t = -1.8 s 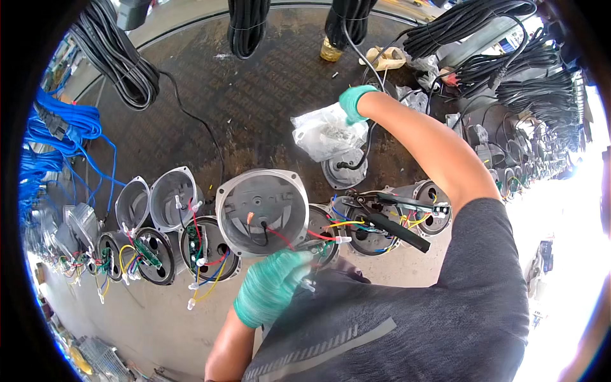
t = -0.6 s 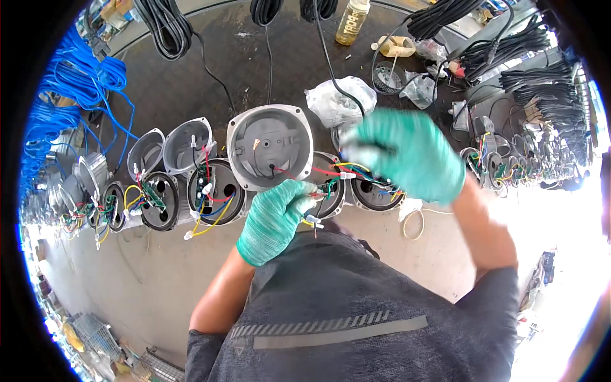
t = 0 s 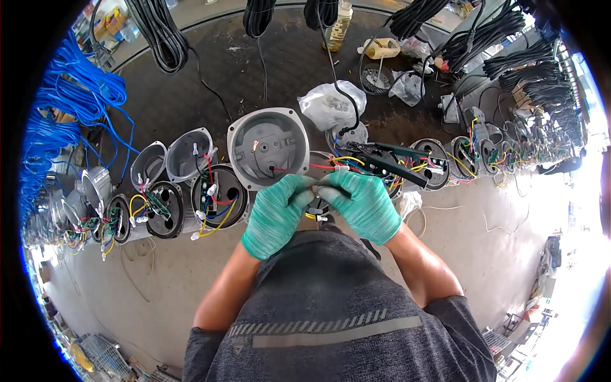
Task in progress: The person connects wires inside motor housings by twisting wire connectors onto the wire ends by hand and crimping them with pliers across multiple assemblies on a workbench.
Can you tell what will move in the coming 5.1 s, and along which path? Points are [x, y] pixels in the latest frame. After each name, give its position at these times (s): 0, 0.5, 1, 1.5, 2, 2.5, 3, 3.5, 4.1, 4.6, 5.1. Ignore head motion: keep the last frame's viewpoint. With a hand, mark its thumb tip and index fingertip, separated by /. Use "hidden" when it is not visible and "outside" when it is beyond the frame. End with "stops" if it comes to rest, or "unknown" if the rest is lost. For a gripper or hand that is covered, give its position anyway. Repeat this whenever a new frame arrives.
black-handled crimping pliers: [385, 160] [375, 160] [382, 144] [334, 209] [330, 206] [398, 153] [364, 150] [357, 140] [389, 161] stops
circuit board with colored wires: [320, 188] [325, 183] [326, 181] [328, 183] [328, 182] [327, 181] [327, 182] [324, 184] [319, 186] [309, 189] [309, 196]
left hand: [309, 195]/[310, 185] [313, 196]/[312, 186] [314, 190]/[314, 184] [316, 193]/[315, 186] [314, 191]/[313, 184] [314, 194]/[315, 187] [316, 196]/[315, 186] [318, 196]/[315, 186] [310, 193]/[305, 187] [292, 199]/[284, 176] [303, 194]/[305, 178]
right hand: [323, 191]/[324, 184] [358, 175]/[367, 138] [400, 166]/[386, 118] [333, 240]/[337, 201] [330, 229]/[334, 196] [398, 176]/[395, 131] [367, 173]/[364, 140] [346, 152]/[359, 134] [322, 167]/[311, 161] [319, 174]/[320, 167] [310, 195]/[315, 185]

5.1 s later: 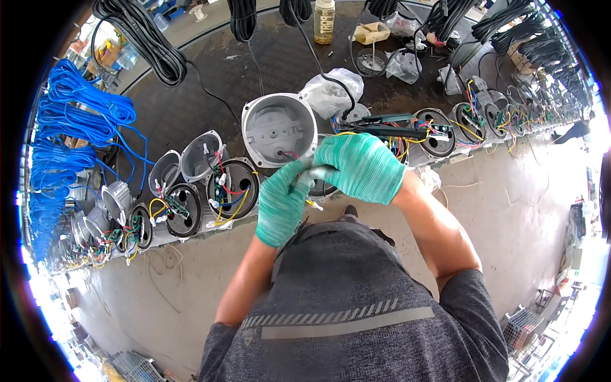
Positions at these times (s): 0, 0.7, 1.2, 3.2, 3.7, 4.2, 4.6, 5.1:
circuit board with colored wires: [316, 176] [328, 170] [330, 164] [329, 163] [327, 163] [322, 165] [324, 177] [327, 170]
left hand: [311, 175]/[311, 160] [315, 176]/[320, 165] [317, 177]/[320, 166] [317, 183]/[321, 171] [314, 186]/[319, 174] [316, 184]/[318, 172] [316, 184]/[315, 176] [319, 187]/[318, 179]
right hand: [315, 173]/[320, 164] [341, 199]/[333, 190] [344, 190]/[336, 182] [331, 176]/[327, 180] [343, 188]/[330, 179] [340, 184]/[324, 176] [336, 172]/[330, 159] [329, 104]/[326, 100]

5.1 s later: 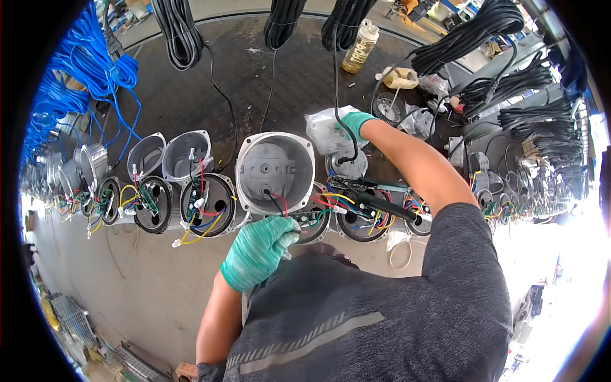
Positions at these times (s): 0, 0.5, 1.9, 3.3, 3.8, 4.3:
black-handled crimping pliers: [372, 197] [372, 197] hidden [317, 246] [315, 241] [413, 255]
gray metal housing cover: [275, 173] [275, 173] [275, 173] [275, 173] [275, 173] [276, 156]
left hand: [294, 236]/[296, 226] [293, 235]/[295, 228] [291, 232]/[299, 219] [300, 234]/[302, 221] [294, 229]/[299, 218] [277, 210]/[275, 196]
right hand: [333, 142]/[331, 136] [355, 121]/[349, 115] [335, 219]/[346, 196] [315, 277]/[324, 230] [313, 259]/[321, 230] [399, 275]/[416, 229]

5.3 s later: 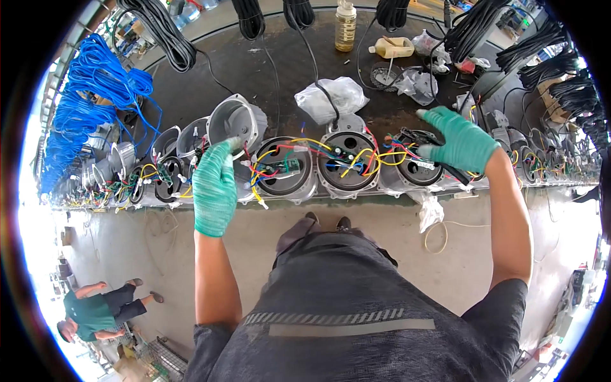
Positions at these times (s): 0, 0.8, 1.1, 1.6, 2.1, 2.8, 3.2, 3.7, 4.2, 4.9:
left hand: [230, 155]/[235, 142] [286, 244]/[272, 215] [289, 292]/[282, 276] [314, 272]/[302, 250] [322, 191]/[324, 179] [335, 193]/[334, 179] [318, 166]/[317, 150] [317, 161]/[321, 154] [329, 186]/[337, 177] [341, 214]/[338, 213]
right hand: [423, 150]/[424, 111] [335, 149]/[341, 136] [348, 148]/[353, 139] [370, 152]/[376, 146] [410, 168]/[410, 157] [387, 161]/[377, 128] [380, 180]/[381, 165] [385, 183]/[386, 175] [358, 208]/[355, 203] [350, 220]/[353, 212]

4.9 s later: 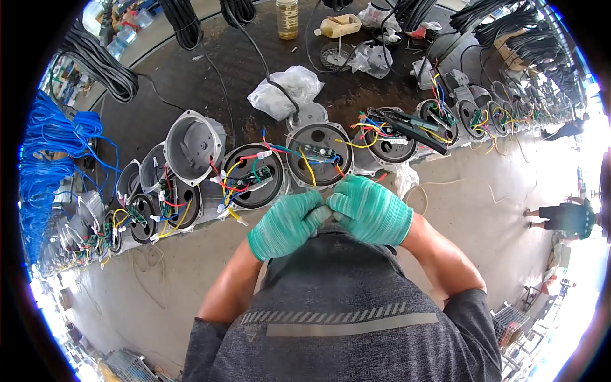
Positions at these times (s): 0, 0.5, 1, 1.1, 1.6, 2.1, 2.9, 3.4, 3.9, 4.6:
left hand: [324, 211]/[320, 211] [345, 220]/[353, 221] [345, 197]/[338, 176] [355, 189]/[349, 163] [342, 187]/[337, 154] [282, 187]/[284, 180] [309, 180]/[312, 171] [319, 179]/[323, 168] [327, 182]/[329, 161] [339, 188]/[331, 159]
right hand: [335, 215]/[336, 207] [354, 223]/[343, 219] [353, 192]/[346, 183] [349, 191]/[345, 179] [350, 194]/[343, 179] [399, 170]/[394, 159] [333, 203]/[325, 194] [347, 188]/[334, 172] [338, 175]/[337, 167] [328, 178]/[330, 170]

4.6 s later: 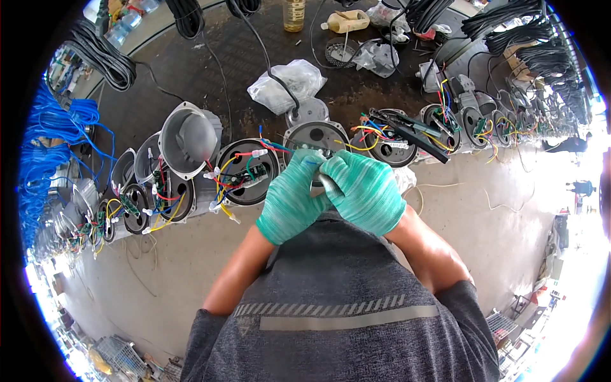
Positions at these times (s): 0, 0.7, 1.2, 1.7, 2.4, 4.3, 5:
circuit board with colored wires: [313, 150] [313, 150] [311, 150] [312, 152] [314, 150] [323, 154] [331, 149]
left hand: [336, 190]/[329, 160] [316, 175]/[322, 161] [311, 175]/[315, 163] [306, 180]/[316, 166] [310, 180]/[314, 167] [317, 193]/[324, 178] [329, 195]/[336, 176]
right hand: [325, 179]/[328, 171] [329, 176]/[332, 175] [337, 183]/[330, 163] [332, 173]/[325, 187] [337, 178]/[335, 171] [303, 91]/[295, 86] [305, 86]/[301, 84]

